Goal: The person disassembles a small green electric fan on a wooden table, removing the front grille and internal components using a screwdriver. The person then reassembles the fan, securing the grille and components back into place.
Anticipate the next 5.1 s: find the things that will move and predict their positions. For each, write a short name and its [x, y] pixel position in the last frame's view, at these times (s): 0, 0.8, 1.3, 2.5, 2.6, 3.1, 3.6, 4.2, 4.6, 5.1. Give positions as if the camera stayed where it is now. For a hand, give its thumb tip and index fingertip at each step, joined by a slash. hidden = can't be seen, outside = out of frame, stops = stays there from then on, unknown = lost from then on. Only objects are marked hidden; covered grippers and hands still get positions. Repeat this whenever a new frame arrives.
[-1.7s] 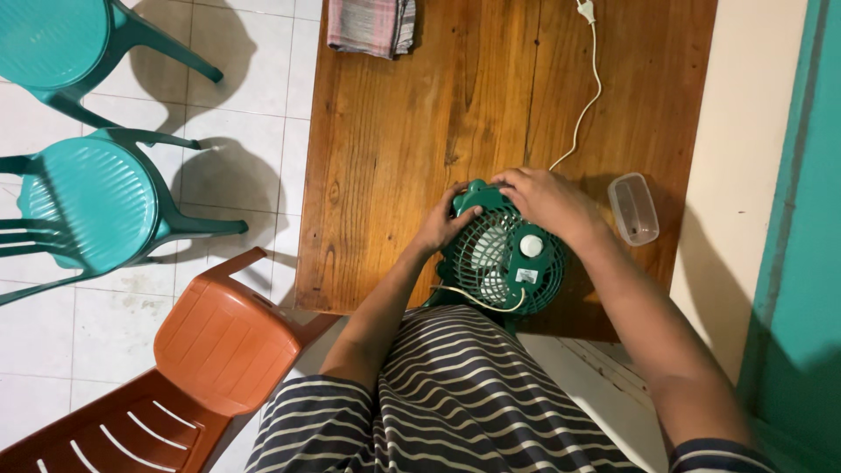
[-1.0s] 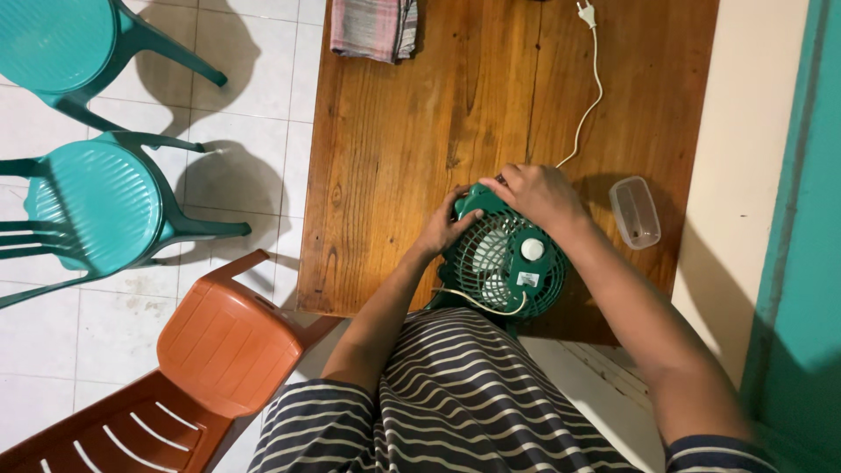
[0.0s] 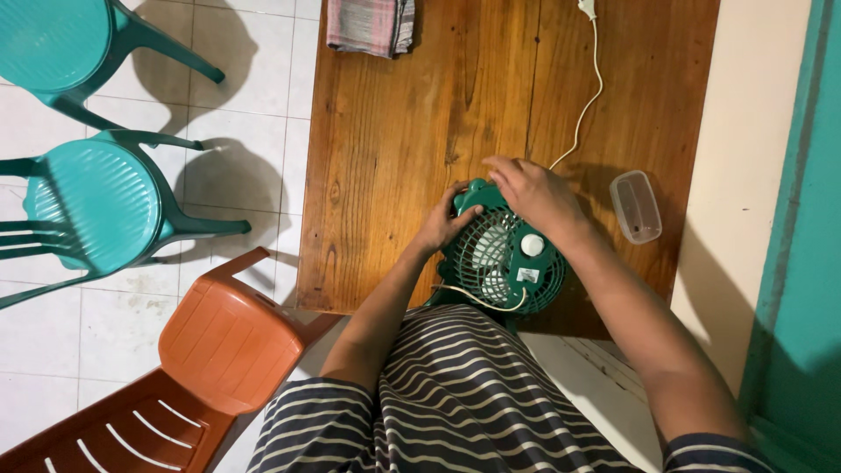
right hand: [487, 179]/[492, 169] [494, 175]/[502, 165] [487, 188]/[497, 179] [485, 189]/[500, 179] [487, 188]/[506, 178] [487, 198]/[480, 181] [483, 193]/[488, 179] [493, 196]/[492, 182] [499, 201]/[487, 193] [491, 190]/[496, 184]

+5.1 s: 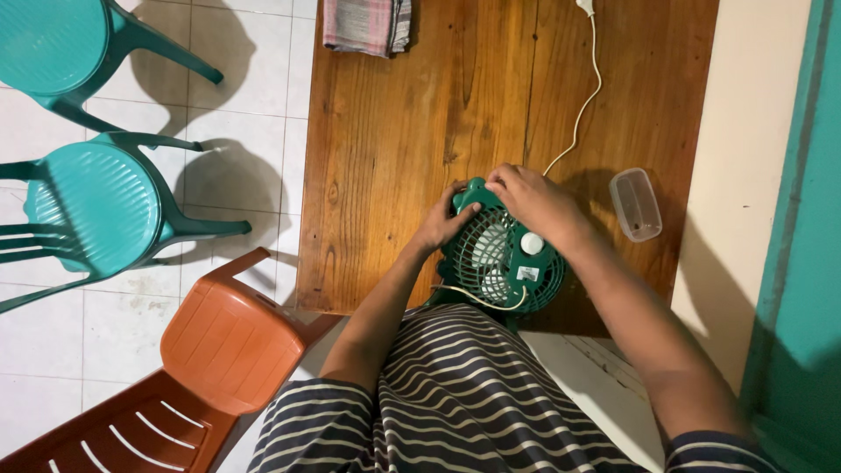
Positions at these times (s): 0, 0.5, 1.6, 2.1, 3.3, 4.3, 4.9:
small green electric fan: [502, 250] [504, 249] [502, 248] [502, 248] [500, 229] stops
screwdriver with dark handle: hidden hidden [502, 182] [503, 179] [503, 160] [495, 164] [494, 159]
left hand: [478, 208]/[467, 184] [477, 209]/[468, 184] [476, 209]/[467, 181] [476, 210]/[467, 183] [470, 186]/[457, 160] stops
right hand: [490, 186]/[496, 180] [502, 196]/[488, 185] [493, 188]/[489, 170] [490, 183]/[493, 154] [494, 165]/[497, 136] [490, 171]/[479, 149] [487, 166]/[494, 138]

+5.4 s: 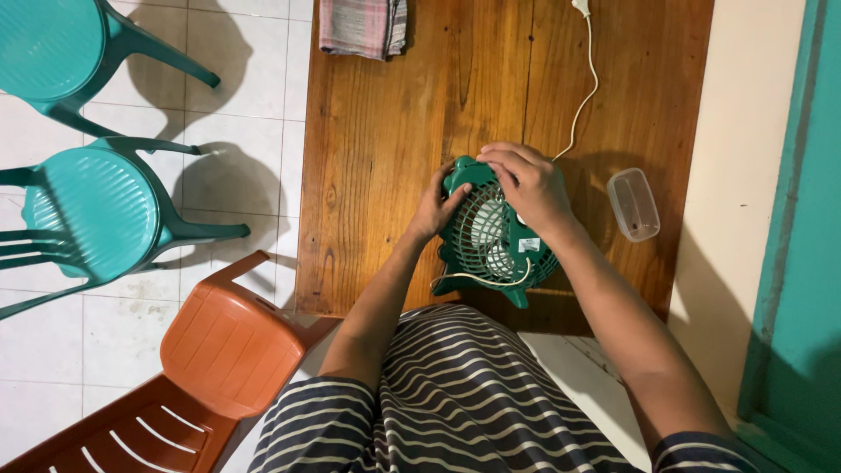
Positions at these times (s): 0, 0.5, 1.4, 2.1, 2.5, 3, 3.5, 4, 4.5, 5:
screwdriver with dark handle: [494, 160] [497, 160] [497, 155] [496, 159] [492, 163] [496, 167] [494, 163] [498, 165] [495, 166] [587, 173]
right hand: [490, 166]/[485, 156] [486, 164]/[495, 137] [485, 158]/[490, 130] [488, 162]/[485, 146] [479, 169]/[480, 147] [477, 167]/[495, 161] [485, 169]/[478, 153] [475, 165]/[497, 160] [481, 171]/[484, 158] [607, 172]/[607, 168]

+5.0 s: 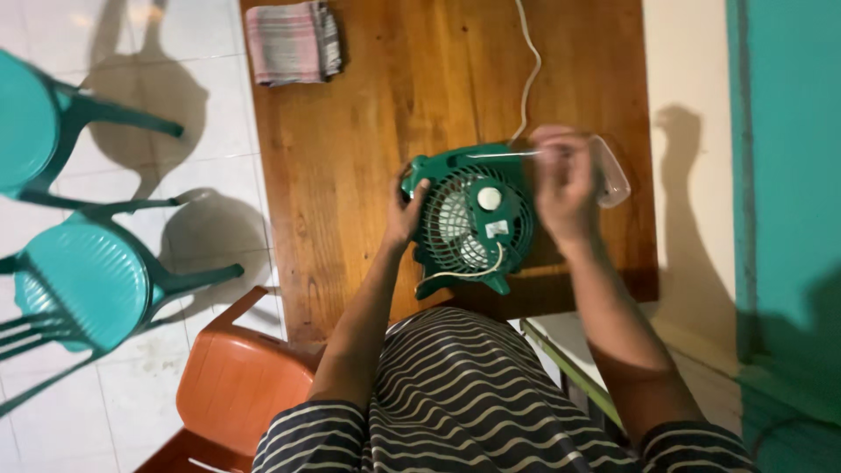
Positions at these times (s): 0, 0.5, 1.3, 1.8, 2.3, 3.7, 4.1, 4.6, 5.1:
small green electric fan: [473, 218] [476, 193] [464, 186] stops
screwdriver with dark handle: [528, 154] [666, 220] [648, 220] [653, 219] [659, 218] [476, 272] [493, 270] [567, 274] [549, 267]
left hand: [423, 184]/[410, 164] [418, 154]/[405, 138] [419, 254]/[387, 220] [419, 262]/[388, 222] [416, 267]/[391, 230] [435, 285]/[442, 268] [392, 240]/[395, 236] [396, 183]/[396, 177] [400, 193]/[404, 180]
right hand: [546, 150]/[548, 145] [657, 214]/[656, 209] [600, 189]/[612, 183] [610, 189]/[619, 182] [610, 188]/[617, 180] [450, 276]/[448, 270] [469, 270]/[463, 265] [550, 254]/[549, 254] [536, 238]/[534, 238]

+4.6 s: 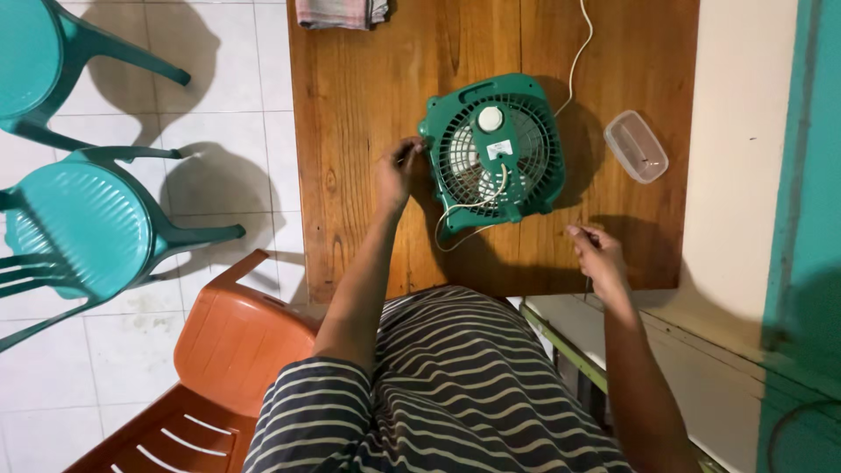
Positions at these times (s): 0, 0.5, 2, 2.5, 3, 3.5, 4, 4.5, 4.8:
screwdriver with dark handle: [587, 252] [569, 245] hidden hidden hidden hidden [592, 112] [508, 133] [508, 136]
left hand: [419, 148]/[420, 142] [424, 157]/[428, 144] [428, 164]/[427, 158] [425, 171]/[438, 149] [422, 168]/[423, 152] [416, 154]/[414, 151] [437, 151]/[431, 133] [443, 151]/[434, 129] [446, 150]/[437, 127]
right hand: [572, 231]/[570, 231] [558, 213]/[555, 214] [601, 323]/[596, 326] [574, 368]/[577, 370] [551, 348]/[556, 347] [582, 298]/[582, 296] [612, 102]/[598, 102] [491, 133]/[492, 122] [491, 135]/[492, 125]

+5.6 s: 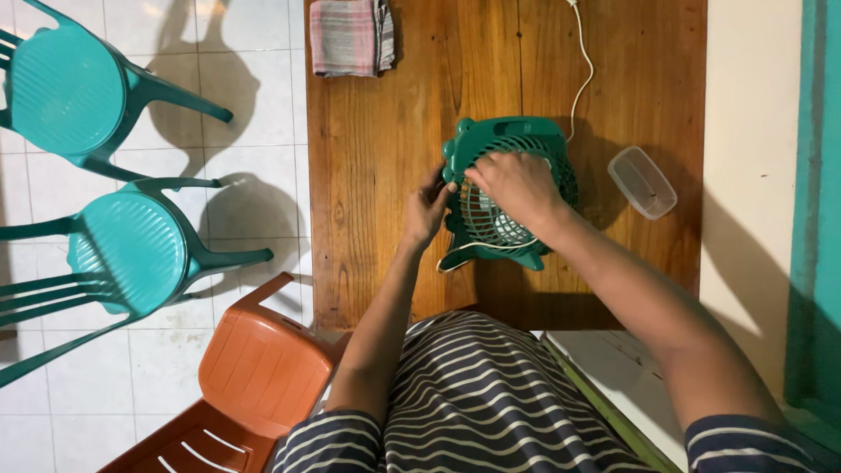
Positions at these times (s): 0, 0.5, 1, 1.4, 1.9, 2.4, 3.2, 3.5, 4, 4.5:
small green electric fan: [507, 193] [507, 195] [508, 198] [521, 200] [525, 194] [515, 200] [528, 188] stops
screwdriver with dark handle: [473, 176] [469, 178] hidden hidden hidden [449, 197] [492, 179] [487, 181] [477, 185] [478, 184]
left hand: [454, 185]/[446, 161] [452, 187]/[444, 165] [453, 194]/[448, 173] [456, 204]/[453, 190] [260, 304]/[264, 320] [387, 226]/[389, 215] [467, 185]/[462, 170] stops
right hand: [468, 177]/[491, 176] [471, 188]/[477, 175] [475, 179]/[472, 168] [446, 190]/[460, 182] [447, 195]/[456, 188] [447, 201]/[448, 193] [490, 186]/[486, 173] [483, 188]/[483, 179] [470, 190]/[479, 180] [474, 191]/[470, 180]

